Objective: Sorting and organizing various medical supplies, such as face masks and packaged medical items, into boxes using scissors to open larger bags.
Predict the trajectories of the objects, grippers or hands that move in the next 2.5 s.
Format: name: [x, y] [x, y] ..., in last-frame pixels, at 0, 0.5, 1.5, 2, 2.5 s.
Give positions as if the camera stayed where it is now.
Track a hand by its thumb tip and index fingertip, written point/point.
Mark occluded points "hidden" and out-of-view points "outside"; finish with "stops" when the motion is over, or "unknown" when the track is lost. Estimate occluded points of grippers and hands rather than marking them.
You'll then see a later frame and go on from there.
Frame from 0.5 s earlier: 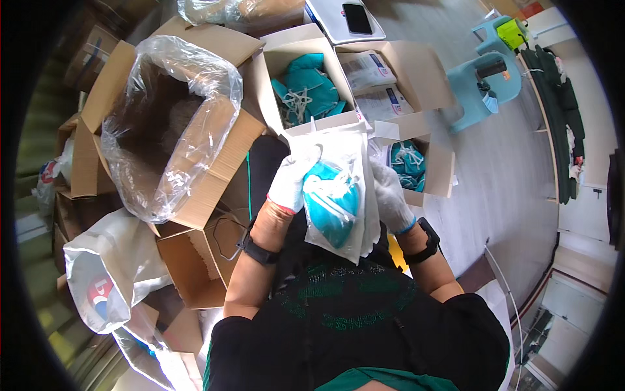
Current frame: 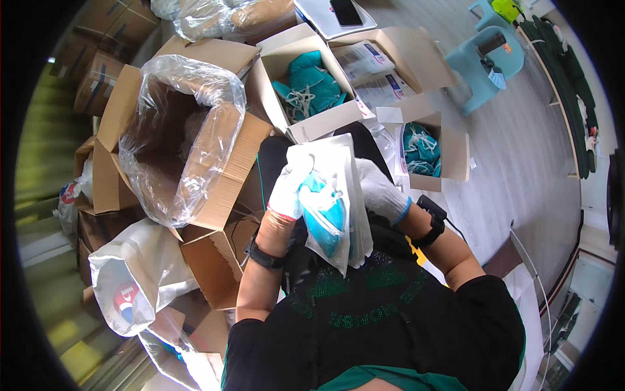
stack of packaged teal face masks: [328, 203] [296, 224] [315, 208] [322, 213] [311, 193]
black-handled scissors: hidden [310, 178] [368, 182] [351, 208] [366, 182]
left hand: [306, 162]/[317, 155] [272, 176]/[290, 178] [280, 167]/[298, 158] [289, 177]/[303, 169] [292, 151]/[297, 148]
right hand: [329, 192]/[324, 170] [332, 196]/[322, 170] [364, 229]/[358, 191] [368, 245]/[351, 216] [371, 204]/[367, 188]

